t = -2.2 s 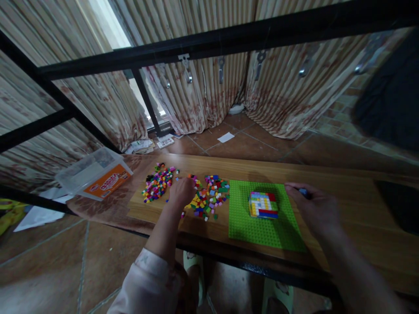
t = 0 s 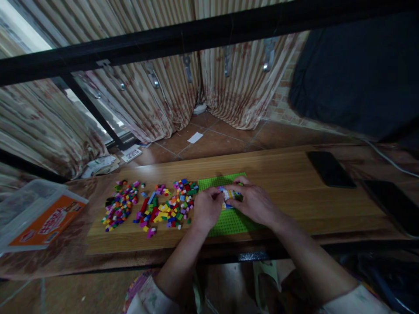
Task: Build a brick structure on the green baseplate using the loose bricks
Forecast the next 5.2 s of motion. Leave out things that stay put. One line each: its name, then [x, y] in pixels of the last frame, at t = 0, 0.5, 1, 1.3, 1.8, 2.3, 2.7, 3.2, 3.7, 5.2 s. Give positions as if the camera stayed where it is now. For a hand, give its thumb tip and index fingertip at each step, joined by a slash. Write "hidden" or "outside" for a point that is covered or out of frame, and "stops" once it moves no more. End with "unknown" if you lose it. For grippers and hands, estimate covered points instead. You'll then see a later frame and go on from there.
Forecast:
long light blue brick: hidden [240, 191] [242, 190] [241, 193] [232, 199] stops
left hand: [222, 194]/[225, 198] [222, 194]/[224, 199] [223, 194]/[224, 200] [228, 194]/[231, 196] [228, 202]/[231, 201] [221, 204]/[223, 201] [225, 200]/[225, 200] [226, 200]/[226, 201] [227, 199]/[228, 202] [143, 211]/[145, 208]
right hand: [230, 200]/[222, 189] [235, 197]/[227, 187] [244, 194]/[234, 187] [239, 198]/[232, 181] [237, 203]/[232, 195] [242, 204]/[238, 206] [240, 201]/[239, 203] [241, 197]/[241, 197] [238, 198]/[240, 197] [243, 186]/[245, 189]

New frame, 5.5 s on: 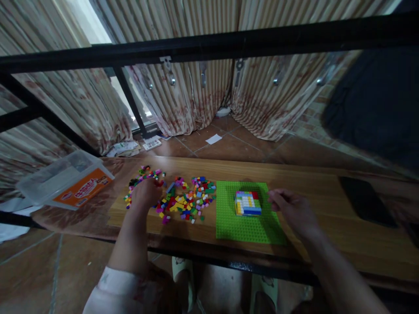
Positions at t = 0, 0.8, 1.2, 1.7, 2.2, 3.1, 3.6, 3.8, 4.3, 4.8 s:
long red brick: hidden [185, 184] [215, 196] [238, 199] [242, 201] stops
left hand: [159, 189]/[160, 188] [183, 189]/[185, 189] [212, 197]/[215, 198] [233, 201]/[236, 199] [247, 208]/[242, 202] [246, 202]/[241, 201] [245, 203]/[242, 203] [233, 194]/[231, 199] [165, 187]/[168, 185] [166, 190]/[169, 190]
right hand: [270, 192]/[270, 197] [269, 193]/[269, 197] [268, 193]/[267, 198] [266, 193]/[264, 197] [264, 194]/[260, 199] [257, 199]/[254, 199] [256, 199]/[254, 199] [261, 195]/[258, 198] [260, 197]/[260, 199] [264, 195]/[262, 197]

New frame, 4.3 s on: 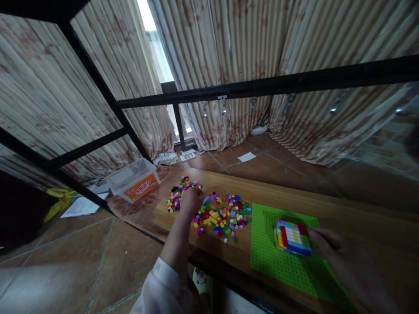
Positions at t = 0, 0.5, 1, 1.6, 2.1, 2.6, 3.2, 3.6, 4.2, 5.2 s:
long light blue brick: [206, 200] [207, 195] [208, 191] [305, 238] [305, 245] [296, 244] stops
left hand: [203, 198]/[204, 197] [202, 201]/[204, 201] [206, 195]/[207, 196] [316, 245]/[309, 245] [272, 221]/[269, 223] [289, 239]/[279, 228] [291, 241]/[279, 228] [290, 240]/[279, 228] [265, 215]/[260, 215] [206, 214]/[206, 212]
right hand: [310, 232]/[309, 235] [317, 231]/[312, 232] [330, 227]/[322, 229] [310, 246]/[303, 240] [317, 251]/[311, 251] [307, 249]/[298, 251] [310, 242]/[305, 240] [304, 240]/[301, 236] [323, 234]/[317, 244] [320, 233]/[312, 234]

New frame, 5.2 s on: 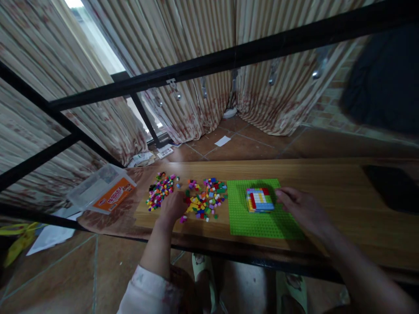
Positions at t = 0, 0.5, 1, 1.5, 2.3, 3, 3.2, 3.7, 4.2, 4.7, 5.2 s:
long red brick: hidden [190, 190] [242, 194] [250, 198] [250, 200] [250, 200] [250, 196] [250, 197] [251, 202] stops
left hand: [186, 203]/[186, 202] [192, 192]/[192, 192] [245, 197]/[245, 202] [254, 196]/[249, 203] [250, 194]/[249, 201] [249, 193]/[248, 204] [256, 202]/[250, 206] [259, 202]/[250, 201] [255, 194]/[250, 202] [237, 182]/[237, 189] [198, 191]/[202, 192]
right hand: [277, 191]/[274, 194] [279, 192]/[274, 193] [275, 193]/[271, 193] [276, 193]/[272, 193] [270, 196]/[266, 196] [269, 197]/[265, 197] [269, 196]/[265, 197] [268, 197]/[265, 197] [275, 192]/[271, 195] [247, 215]/[247, 191] [254, 209]/[250, 191]

